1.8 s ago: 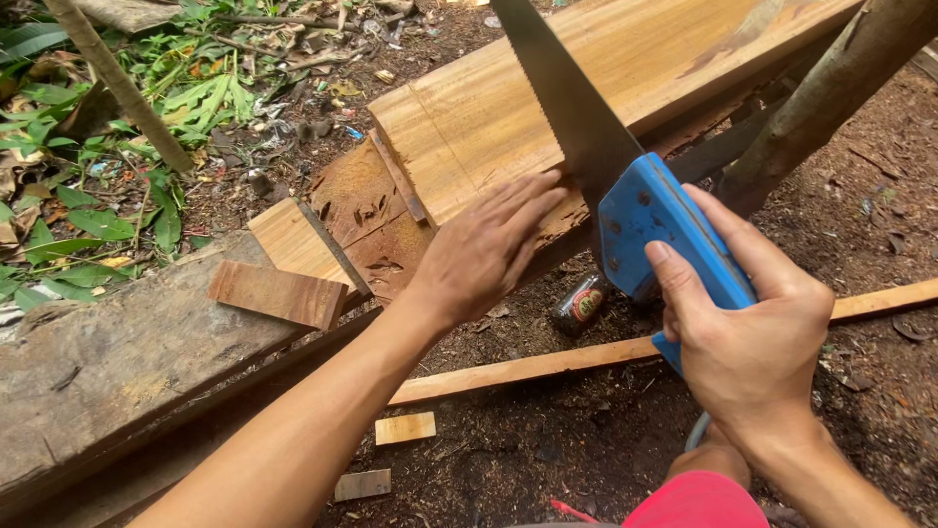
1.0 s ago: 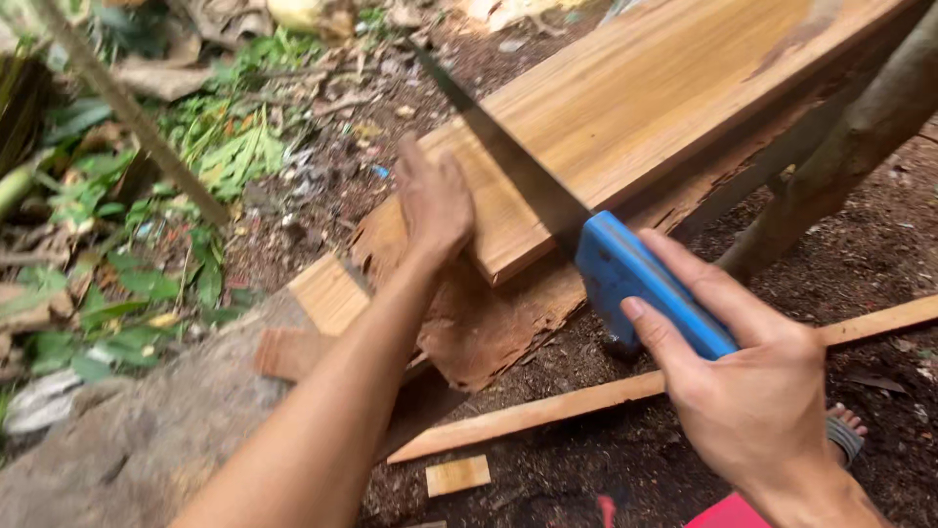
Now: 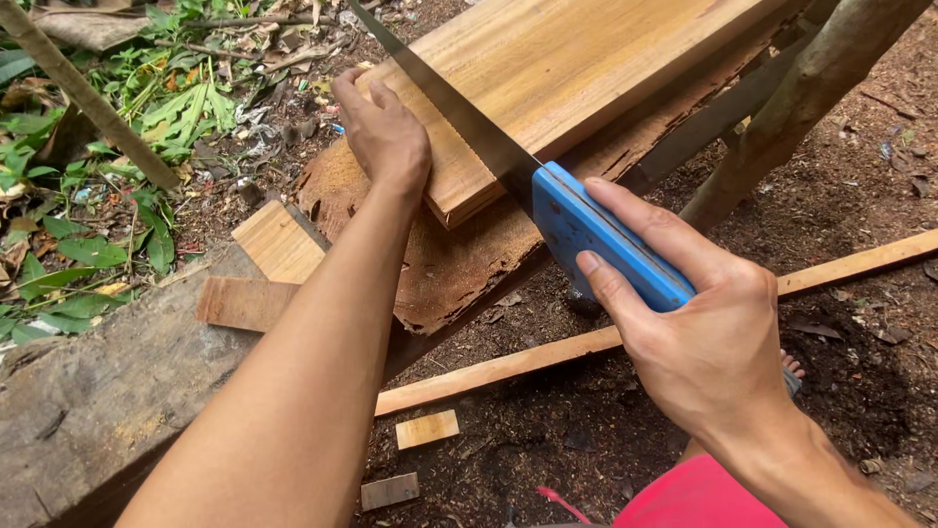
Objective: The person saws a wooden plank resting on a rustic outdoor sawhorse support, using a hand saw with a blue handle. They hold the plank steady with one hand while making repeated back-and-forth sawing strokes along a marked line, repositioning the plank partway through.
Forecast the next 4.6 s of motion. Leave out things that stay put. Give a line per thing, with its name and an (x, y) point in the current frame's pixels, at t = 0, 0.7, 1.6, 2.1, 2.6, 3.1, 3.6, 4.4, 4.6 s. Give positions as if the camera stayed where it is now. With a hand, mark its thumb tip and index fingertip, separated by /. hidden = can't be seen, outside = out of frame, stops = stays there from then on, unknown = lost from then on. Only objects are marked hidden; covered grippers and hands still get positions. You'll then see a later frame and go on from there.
hand saw with blue handle: (542, 191) (564, 221) (574, 219) (588, 250) (545, 206) (516, 176) (520, 161) (580, 253) (571, 229)
left hand: (374, 83)/(358, 73) (383, 80)/(359, 82) (391, 80)/(374, 80) (387, 82)/(372, 82) (382, 84)/(368, 86) (379, 79)/(366, 79) (381, 75)/(371, 77) (388, 83)/(376, 82) (389, 83)/(377, 85)
right hand: (587, 268)/(598, 188) (613, 302)/(625, 219) (619, 300)/(635, 215) (641, 338)/(649, 253) (596, 293)/(602, 214) (567, 258)/(574, 180) (565, 243)/(572, 163) (628, 339)/(646, 252) (614, 308)/(631, 227)

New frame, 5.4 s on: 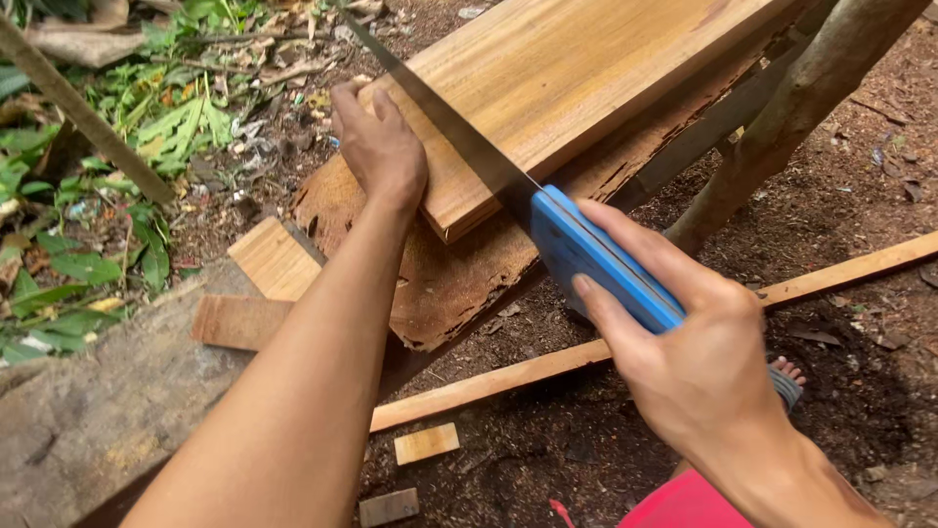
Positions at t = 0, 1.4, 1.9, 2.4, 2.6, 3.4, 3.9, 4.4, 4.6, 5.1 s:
hand saw with blue handle: (536, 208) (516, 148) (497, 126) (486, 136) (486, 137) (500, 169) (544, 187) (549, 191) (544, 179) (525, 161)
wide wooden plank: (569, 81) (599, 47) (599, 47) (599, 47) (599, 47) (599, 47) (599, 47) (588, 65) (579, 66) (583, 46)
reddish-brown wood block: (242, 321) (242, 321) (242, 321) (242, 321) (242, 321) (242, 321) (260, 345) (280, 355) stops
pale wide wood block: (274, 260) (258, 218) (256, 221) (247, 235) (245, 235) (248, 265) (260, 279) (246, 285) stops
left hand: (376, 91)/(364, 91) (357, 238)/(323, 201) (349, 252)/(328, 208) (340, 248)/(327, 204) (339, 249)/(328, 204) (330, 254)/(321, 213) (391, 226)/(330, 189) (430, 181)/(358, 166) (424, 168)/(350, 141) (436, 141)/(357, 117)
right hand: (579, 291)/(590, 211) (579, 213)/(594, 137) (554, 190)/(554, 121) (535, 209)/(539, 138) (533, 231)/(533, 145) (543, 241)/(543, 183) (576, 251)/(581, 203) (590, 258)/(598, 202) (588, 242)/(597, 186) (558, 227)/(566, 141)

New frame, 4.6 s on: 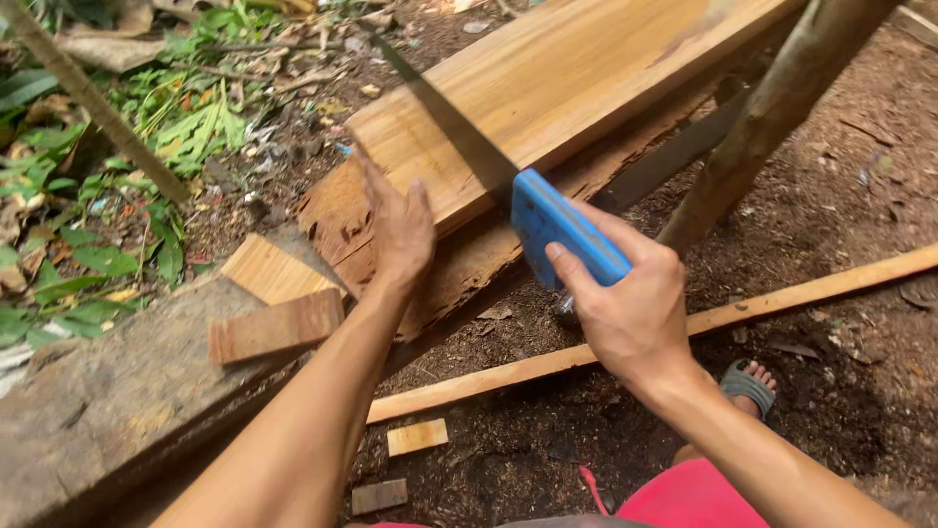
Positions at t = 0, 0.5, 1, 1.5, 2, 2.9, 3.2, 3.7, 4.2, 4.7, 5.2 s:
hand saw with blue handle: (517, 191) (498, 175) (507, 198) (506, 212) (515, 230) (543, 254) (544, 255) (507, 201) (502, 203) (501, 199) (524, 230)
wide wooden plank: (564, 91) (570, 73) (563, 82) (560, 85) (553, 83) (547, 88) (546, 92) (549, 87) (546, 84) (544, 96) (542, 94)
left hand: (419, 175)/(353, 147) (432, 152)/(361, 125) (399, 110)/(334, 77) (391, 120)/(364, 84) (396, 104)/(375, 74) (392, 108)/(388, 85) (397, 107)/(393, 81) (394, 106)/(389, 83) (399, 100)/(394, 90) (398, 103)/(383, 77) (396, 108)/(383, 84)
right hand: (553, 248)/(564, 199) (525, 233)/(533, 159) (541, 265)/(555, 197) (542, 282)/(549, 213) (550, 301)/(557, 232) (582, 329)/(593, 260) (580, 330)/(592, 258) (536, 267)/(546, 200) (535, 271)/(541, 202) (537, 267)/(545, 203) (559, 299)/(567, 229)

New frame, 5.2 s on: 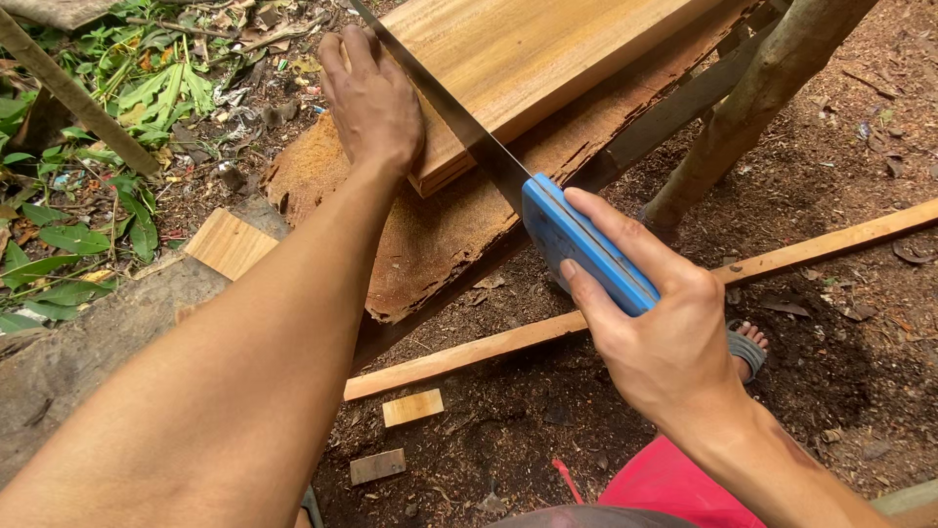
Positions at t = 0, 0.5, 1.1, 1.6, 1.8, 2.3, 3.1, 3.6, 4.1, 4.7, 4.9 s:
hand saw with blue handle: (528, 195) (514, 177) (494, 155) (492, 147) (489, 142) (486, 134) (512, 187) (482, 141) (480, 133) (479, 127) (485, 150)
wide wooden plank: (539, 47) (542, 47) (538, 37) (544, 40) (549, 30) (553, 34) (552, 37) (555, 34) (561, 36) (558, 34) (550, 32)
left hand: (381, 67)/(365, 41) (378, 67)/(357, 34) (384, 60)/(371, 39) (386, 57)/(369, 32) (380, 54)/(374, 42) (391, 61)/(372, 39) (382, 69)/(366, 49) (373, 80)/(350, 34) (383, 73)/(328, 53) (371, 69)/(337, 58) (363, 66)/(334, 58)
right hand: (569, 269)/(575, 192) (554, 250)/(562, 174) (536, 231)/(540, 154) (531, 219)/(536, 143) (528, 217)/(535, 138) (523, 208)/(529, 128) (551, 265)/(560, 188) (523, 215)/(525, 136) (524, 209)/(524, 137) (519, 201)/(523, 126) (528, 231)/(538, 156)

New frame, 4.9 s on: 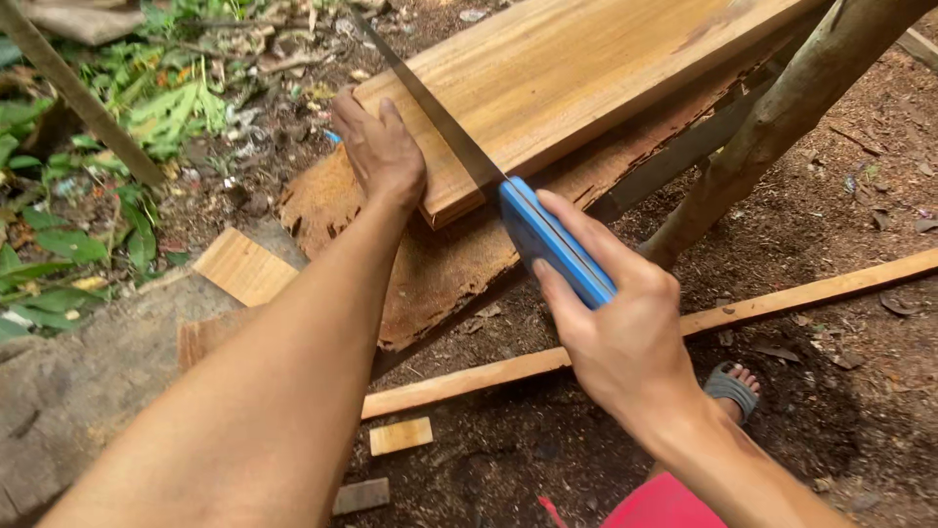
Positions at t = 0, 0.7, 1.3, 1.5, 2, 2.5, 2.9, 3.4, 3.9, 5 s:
hand saw with blue handle: (504, 195) (536, 243) (551, 261) (528, 210) (550, 246) (539, 238) (507, 186) (499, 173) (546, 244) (559, 258)
right hand: (543, 274)/(554, 202) (571, 316)/(583, 241) (582, 335)/(597, 256) (558, 279)/(565, 201) (582, 312)/(595, 236) (571, 304)/(583, 232) (538, 256)/(546, 185) (534, 237)/(539, 163) (581, 314)/(593, 241) (599, 332)/(610, 255)

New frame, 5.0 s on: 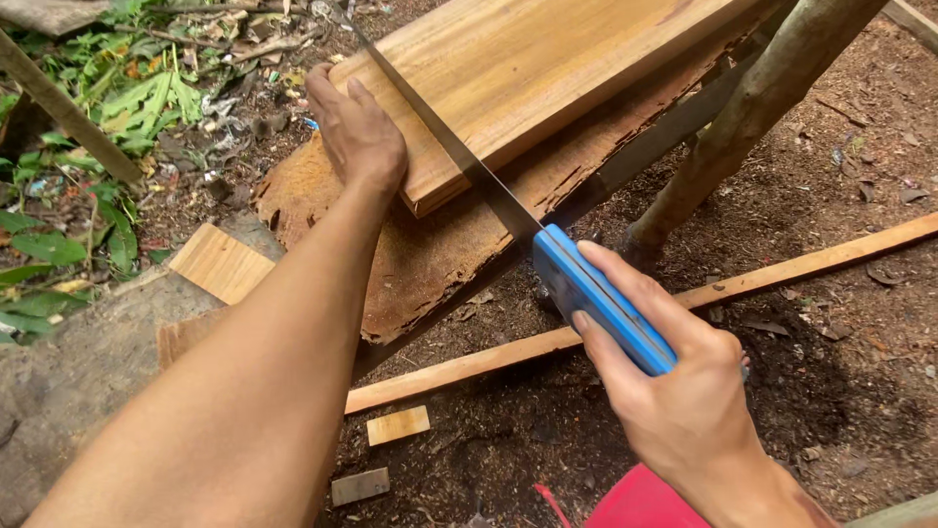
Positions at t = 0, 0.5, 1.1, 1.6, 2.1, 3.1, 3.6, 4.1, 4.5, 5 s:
hand saw with blue handle: (536, 242) (502, 211) (492, 195) (471, 154) (492, 189) (532, 238) (504, 207) (490, 181) (498, 188) (539, 239)
wide wooden plank: (542, 65) (547, 66) (545, 59) (556, 50) (544, 59) (540, 61) (547, 61) (549, 47) (550, 65) (543, 56)
right hand: (579, 317)/(588, 237) (540, 286)/(550, 210) (527, 272)/(533, 192) (511, 230)/(516, 153) (529, 264)/(534, 188) (572, 311)/(581, 232) (542, 284)/(550, 204) (529, 259)/(534, 182) (533, 260)/(544, 184) (579, 314)/(590, 235)

